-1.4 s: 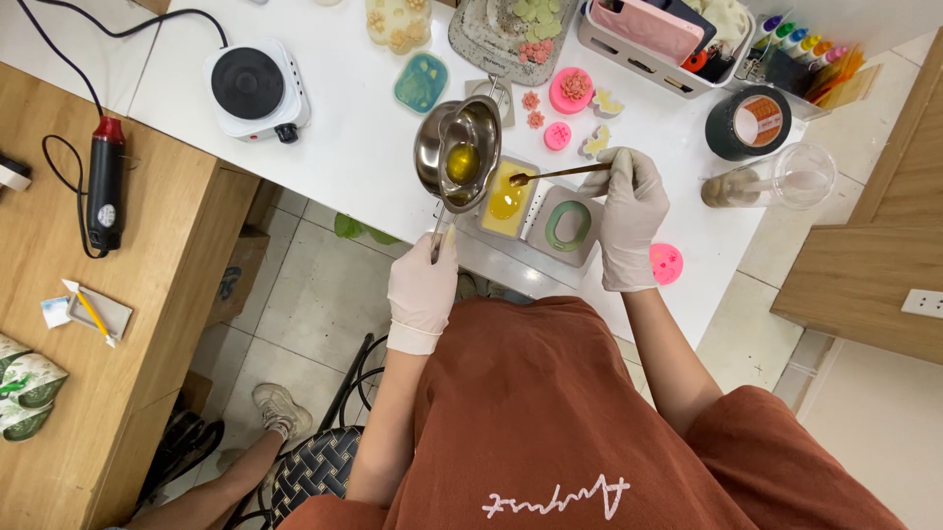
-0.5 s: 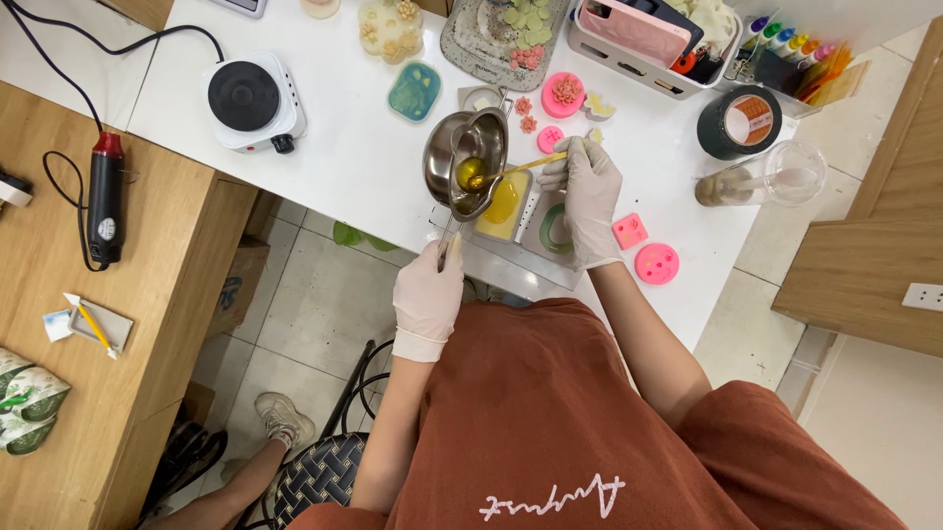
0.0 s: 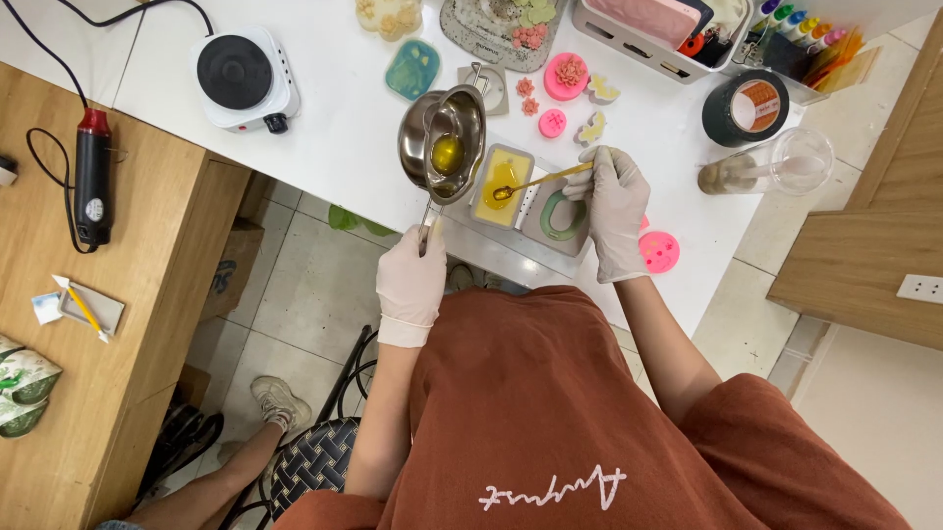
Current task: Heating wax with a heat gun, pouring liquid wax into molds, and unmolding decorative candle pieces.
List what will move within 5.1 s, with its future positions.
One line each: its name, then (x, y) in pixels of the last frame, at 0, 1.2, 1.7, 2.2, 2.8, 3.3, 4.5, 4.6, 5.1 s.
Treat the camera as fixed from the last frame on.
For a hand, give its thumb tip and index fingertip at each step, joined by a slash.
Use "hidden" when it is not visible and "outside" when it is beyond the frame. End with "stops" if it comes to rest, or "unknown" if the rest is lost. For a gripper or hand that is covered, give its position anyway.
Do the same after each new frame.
long gold spoon: (545, 178) (510, 146) (521, 160) (542, 189) (555, 169) (518, 146) (545, 189) stops
right hand: (603, 152)/(586, 158) (565, 131)/(548, 131) (579, 134)/(561, 141) (594, 167)/(578, 173) (618, 152)/(599, 153) (571, 133)/(554, 132) (602, 167)/(586, 173) (600, 168)/(584, 173) (582, 179)/(574, 178)

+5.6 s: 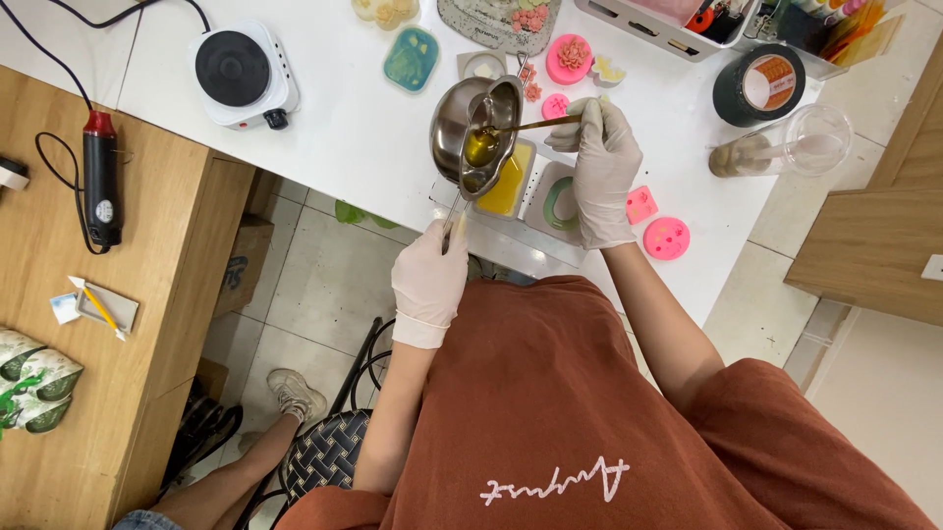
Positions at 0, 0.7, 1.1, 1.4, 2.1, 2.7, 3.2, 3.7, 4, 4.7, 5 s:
long gold spoon: (533, 125) (555, 160) (553, 170) (556, 164) (522, 133) (552, 152) (555, 157) (556, 135) (531, 114) (537, 146) (554, 159)
right hand: (591, 105)/(572, 108) (617, 131)/(598, 138) (598, 160)/(588, 160) (599, 152)/(589, 152) (579, 111)/(561, 114) (615, 124)/(594, 132) (604, 145)/(592, 146) (625, 114)/(607, 115) (592, 105)/(572, 103) (599, 119)/(581, 128) (614, 137)/(598, 143)

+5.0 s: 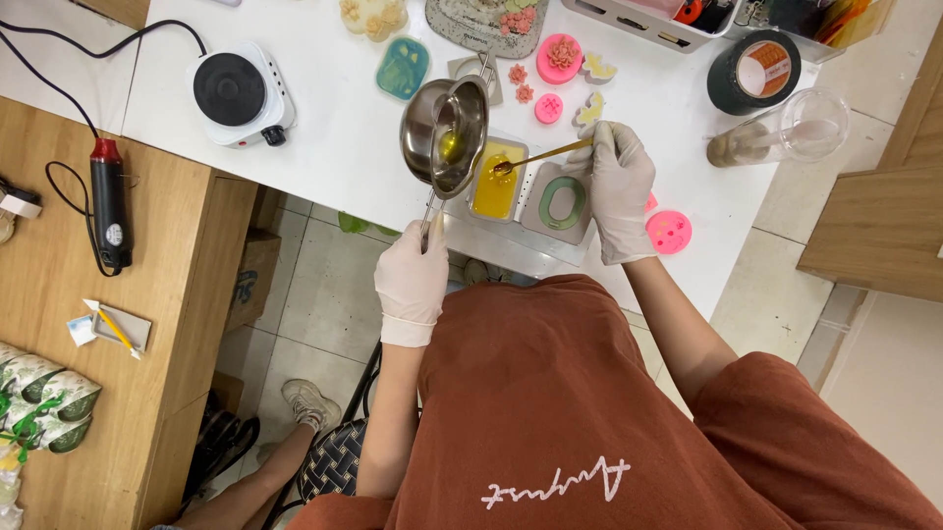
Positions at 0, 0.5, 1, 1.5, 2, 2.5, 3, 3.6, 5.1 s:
long gold spoon: (544, 155) (543, 157) (511, 126) (520, 144) (541, 165) (540, 148) (508, 133) (536, 163) (507, 144)
right hand: (602, 127)/(587, 135) (586, 148)/(576, 147) (562, 111)/(546, 110) (579, 110)/(561, 121) (594, 149)/(583, 149) (598, 125)/(588, 125) (564, 109)/(548, 112) (595, 132)/(581, 134) (567, 114)/(552, 124)

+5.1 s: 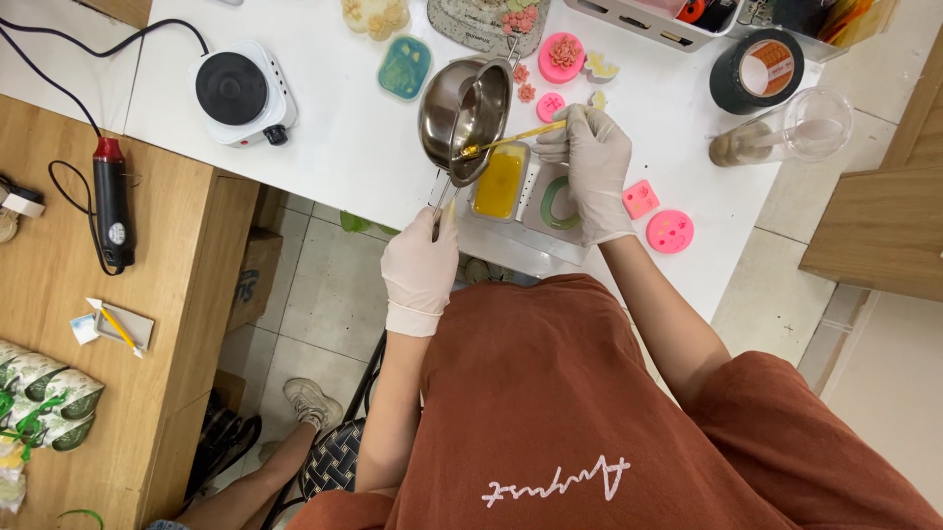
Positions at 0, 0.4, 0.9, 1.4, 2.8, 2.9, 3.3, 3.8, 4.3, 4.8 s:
long gold spoon: (514, 137) (548, 157) (545, 174) (550, 128) (540, 177) (547, 167) (538, 117) (523, 150) (548, 173) (536, 188)
right hand: (576, 107)/(560, 117) (607, 134)/(591, 139) (584, 177)/(581, 169) (621, 109)/(601, 112) (572, 181)/(570, 174) (585, 165)/(580, 158) (598, 109)/(581, 107) (578, 124)/(561, 134) (605, 165)/(590, 165) (565, 207)/(563, 197)

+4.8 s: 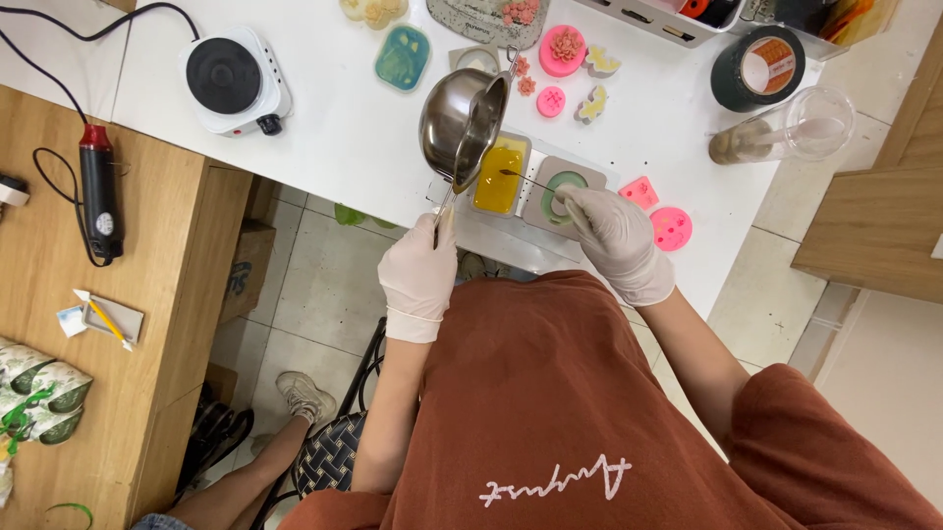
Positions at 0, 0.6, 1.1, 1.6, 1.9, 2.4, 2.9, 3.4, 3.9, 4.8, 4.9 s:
steel melting pot with handle: (464, 127) (465, 123) (469, 126) (461, 128) (461, 127) (462, 133) (447, 126) (416, 127) (414, 130) (366, 141) (373, 140)
long gold spoon: (533, 183) (524, 123) (516, 164) (534, 190) (533, 171) (513, 157) (534, 170) (526, 171) (521, 162) (398, 136) (407, 134)
left hand: (447, 213)/(439, 216) (451, 216)/(443, 218) (451, 220)/(440, 222) (447, 214)/(437, 215) (447, 217)/(439, 216) (449, 218)/(438, 221) (438, 216)/(430, 219) (420, 212)/(419, 225) (420, 212)/(421, 226) (392, 218)/(406, 246) (398, 216)/(412, 244)
right hand: (563, 202)/(562, 192) (569, 125)/(564, 118) (575, 141)/(557, 153) (570, 206)/(568, 195) (571, 186)/(569, 174) (557, 153)/(549, 151) (591, 164)/(572, 168) (562, 197)/(561, 184) (553, 192)/(552, 176) (598, 63)/(612, 16) (592, 56)/outside

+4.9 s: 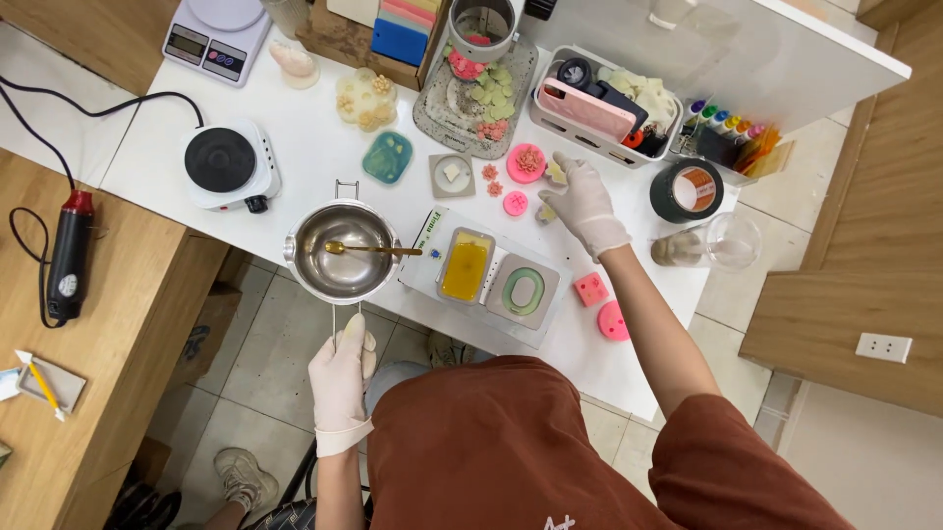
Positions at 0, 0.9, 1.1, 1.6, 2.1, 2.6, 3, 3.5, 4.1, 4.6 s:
steel melting pot with handle: (343, 252) (367, 266) (367, 267) (376, 269) (301, 234) (191, 194) (221, 178) (225, 177) (217, 175) (232, 176)
long gold spoon: (374, 249) (396, 259) (395, 262) (352, 277) (318, 239) (185, 186) (205, 173) (127, 154) (167, 181) (194, 170)
coral pink wax flower: (529, 159) (528, 142) (522, 137) (370, 286) (300, 239) (181, 204) (197, 183) (200, 181) (127, 175) (155, 183)
left hand: (357, 319)/(366, 346) (386, 332)/(398, 355) (386, 332)/(399, 356) (388, 344)/(399, 370) (306, 308)/(318, 332) (209, 248)/(219, 269) (223, 236)/(231, 255) (228, 233)/(236, 251) (223, 234)/(241, 247) (223, 243)/(243, 248)
right hand: (543, 196)/(556, 151) (517, 161)/(533, 137) (513, 160)/(525, 126) (381, 306)/(348, 269) (289, 281)/(236, 229) (237, 288)/(238, 252) (226, 185)/(263, 160) (162, 162)/(155, 145) (198, 177)/(205, 170) (225, 171)/(235, 166)

